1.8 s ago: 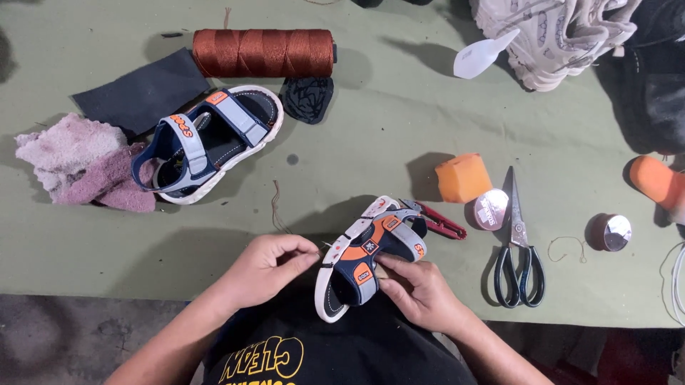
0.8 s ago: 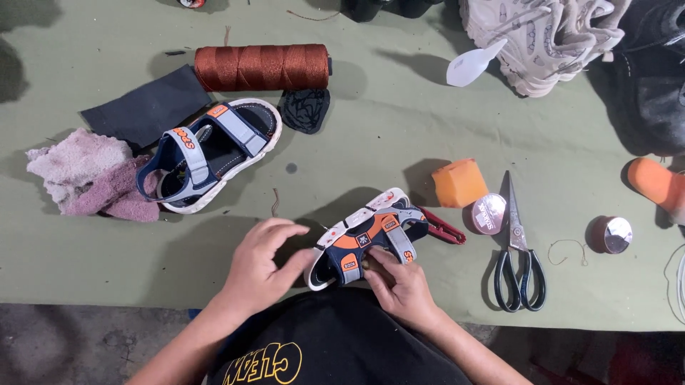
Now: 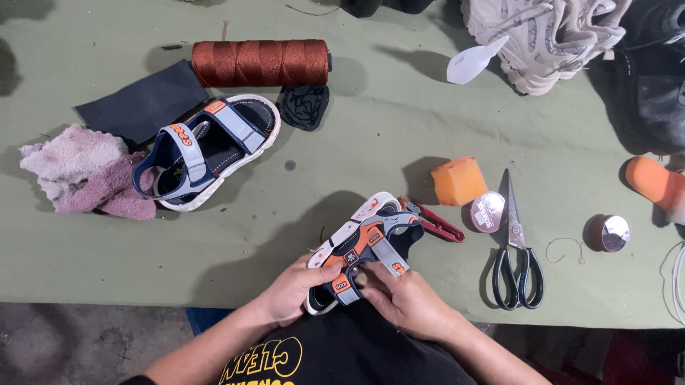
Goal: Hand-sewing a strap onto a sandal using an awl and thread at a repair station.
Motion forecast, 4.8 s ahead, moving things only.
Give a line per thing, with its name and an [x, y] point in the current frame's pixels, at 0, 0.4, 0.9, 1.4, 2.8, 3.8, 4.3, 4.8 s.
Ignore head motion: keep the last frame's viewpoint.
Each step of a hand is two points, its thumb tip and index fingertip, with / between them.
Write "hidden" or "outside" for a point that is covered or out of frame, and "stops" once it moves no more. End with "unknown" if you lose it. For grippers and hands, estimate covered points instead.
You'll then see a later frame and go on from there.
navy, grey and orange child's sandal: [360, 250] [364, 257] [365, 259] [362, 249] [370, 275] [373, 280] [375, 286] [380, 291]
left hand: [342, 266]/[359, 255] [340, 273]/[356, 258] [338, 275]/[352, 265] [338, 270]/[354, 252] [335, 317]/[366, 278] [339, 317]/[366, 279] [336, 321]/[368, 279] [338, 322]/[370, 282]
right hand: [366, 291]/[362, 267] [370, 298]/[352, 281] [371, 300]/[365, 282] [366, 292]/[364, 271] [364, 310]/[380, 298] [371, 314]/[379, 302] [379, 325]/[385, 315] [397, 314]/[404, 302]

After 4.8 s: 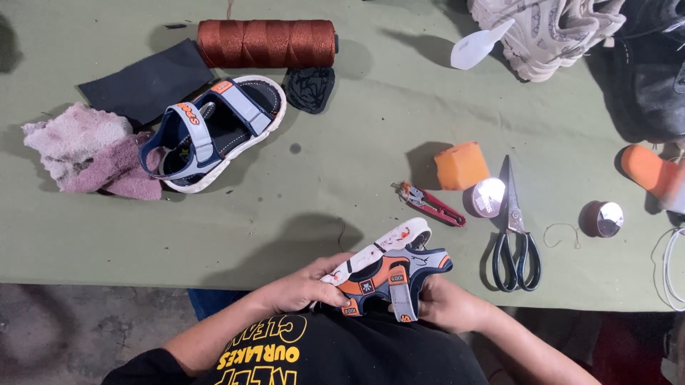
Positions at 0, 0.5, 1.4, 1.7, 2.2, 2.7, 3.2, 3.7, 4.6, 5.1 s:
navy, grey and orange child's sandal: [385, 272] [384, 271] [380, 245] [382, 275] [382, 276] [387, 287] [374, 222] [349, 204] [343, 211] [339, 210]
wooden-handled awl: hidden hidden hidden hidden hidden hidden hidden [400, 235] [388, 254] [380, 242]
left hand: [347, 300]/[376, 263] [347, 302]/[370, 259] [387, 270]/[411, 240] [380, 311]/[403, 290] [378, 306]/[397, 301] [370, 311]/[390, 310] [360, 240]/[374, 214] [334, 234]/[328, 184] [296, 242]/[314, 231] [294, 241]/[311, 232]
right hand: [402, 294]/[408, 283] [389, 314]/[390, 297] [397, 285]/[407, 283] [405, 318]/[407, 327] [402, 313]/[389, 307] [408, 325]/[395, 327] [403, 280]/[399, 267] [403, 253]/[399, 222] [389, 270]/[384, 241] [379, 255]/[379, 227]

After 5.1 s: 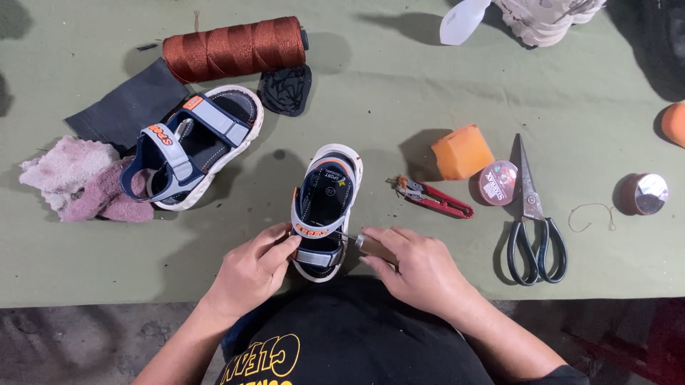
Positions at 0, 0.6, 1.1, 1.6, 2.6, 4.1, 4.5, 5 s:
navy, grey and orange child's sandal: [325, 214] [317, 213] [344, 214] [351, 212] [366, 199] [361, 204] [359, 206] [345, 209]
wooden-handled awl: [368, 245] [361, 245] [408, 254] [381, 238] [392, 217] [384, 229] [405, 229] [397, 257]
length of brown thread: hidden hidden hidden hidden [325, 222] [238, 209] stops
left hand: [283, 249]/[295, 240] [287, 251]/[293, 233] [318, 263]/[305, 242] [314, 268]/[314, 266] [289, 215]/[302, 233] [326, 238]/[321, 213] [342, 260]/[321, 215] [294, 230]/[305, 219]
right hand: [367, 259]/[367, 229] [355, 261]/[362, 240] [397, 262]/[416, 270] [353, 250]/[373, 248] [367, 233]/[385, 232] [352, 237]/[369, 242] [401, 247]/[404, 217] [394, 273]/[390, 241]

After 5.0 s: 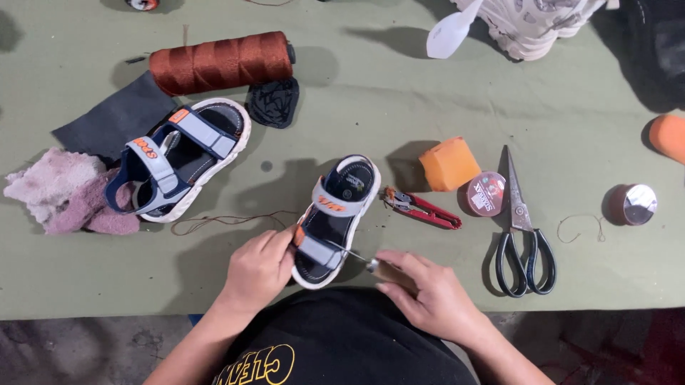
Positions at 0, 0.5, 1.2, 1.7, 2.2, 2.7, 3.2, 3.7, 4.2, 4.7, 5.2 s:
navy, grey and orange child's sandal: [335, 221] [330, 230] [334, 232] [335, 232] [334, 228] [345, 235] [348, 237] [353, 232] stops
wooden-handled awl: [385, 271] [357, 262] [352, 260] [352, 258] [349, 252] [368, 259] [370, 260] [373, 258] [367, 255] [373, 255] [369, 249]
left hand: [284, 243]/[295, 231] [270, 241]/[280, 239] [281, 242]/[284, 238] [278, 245]/[285, 238] [288, 253]/[293, 244] [303, 268]/[315, 226] [303, 276]/[299, 267] [310, 278]/[307, 267] [313, 277]/[314, 263] [314, 274]/[308, 259] [313, 271]/[304, 258]
right hand: [383, 287]/[379, 255] [362, 277]/[356, 250] [356, 271]/[351, 248] [355, 268]/[353, 247] [352, 262]/[350, 244] [369, 269]/[366, 251] [368, 271]/[373, 256] [371, 268]/[375, 252] [366, 261]/[365, 260] [371, 267]/[373, 250] [367, 257]/[367, 241]

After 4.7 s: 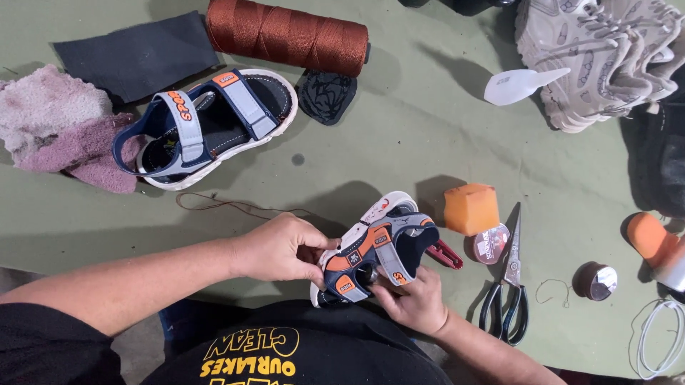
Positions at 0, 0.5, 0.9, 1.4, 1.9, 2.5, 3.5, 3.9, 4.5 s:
navy, grey and orange child's sandal: [375, 248] [372, 246] [377, 253] [378, 257] [376, 250] [375, 246] [389, 253] [390, 257] [390, 265]
wooden-handled awl: [380, 276] [381, 271] [387, 275] [392, 279] [383, 273] hidden [388, 284] [390, 285] [387, 292]
length of brown thread: [233, 204] [233, 204] [233, 204] [233, 204] [233, 204] hidden [217, 234] [223, 236] [213, 224]
left hand: [325, 286]/[322, 268] [323, 282]/[317, 265] [320, 262]/[346, 227] [330, 289]/[351, 243] [329, 280]/[339, 248] [325, 268]/[342, 247] [328, 252]/[325, 249] [324, 256]/[318, 261] [285, 256]/[280, 261]
right hand: [375, 287]/[381, 271] [378, 279]/[380, 262] [390, 291]/[388, 266] [395, 286]/[386, 265] [386, 283]/[375, 262] [381, 289]/[371, 269] [391, 290]/[385, 272] [391, 293]/[387, 268] [388, 302]/[386, 275]

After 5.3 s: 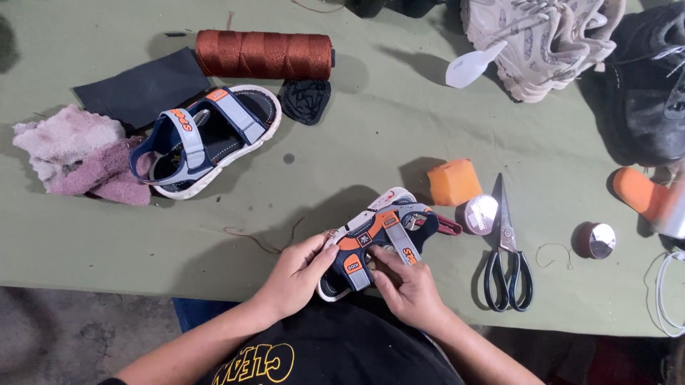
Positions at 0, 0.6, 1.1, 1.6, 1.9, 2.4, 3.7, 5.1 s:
navy, grey and orange child's sandal: [375, 242] [366, 241] [369, 253] [370, 259] [371, 258] [369, 257] [380, 285] [384, 293]
wooden-handled awl: [378, 265] [368, 267] [369, 276] [374, 286] [378, 286] [379, 289] [390, 325] hidden
left hand: [335, 246]/[349, 251] [344, 265]/[365, 253] [337, 278]/[357, 263] [336, 283]/[361, 267] [336, 281]/[359, 273] [336, 283]/[362, 258] [342, 338]/[384, 306] [346, 348]/[387, 289]
right hand: [375, 273]/[373, 249] [367, 274]/[367, 249] [371, 287]/[366, 263] [376, 297]/[370, 270] [378, 300]/[373, 269] [380, 303]/[375, 272] [394, 337]/[392, 333] [400, 347]/[402, 346]

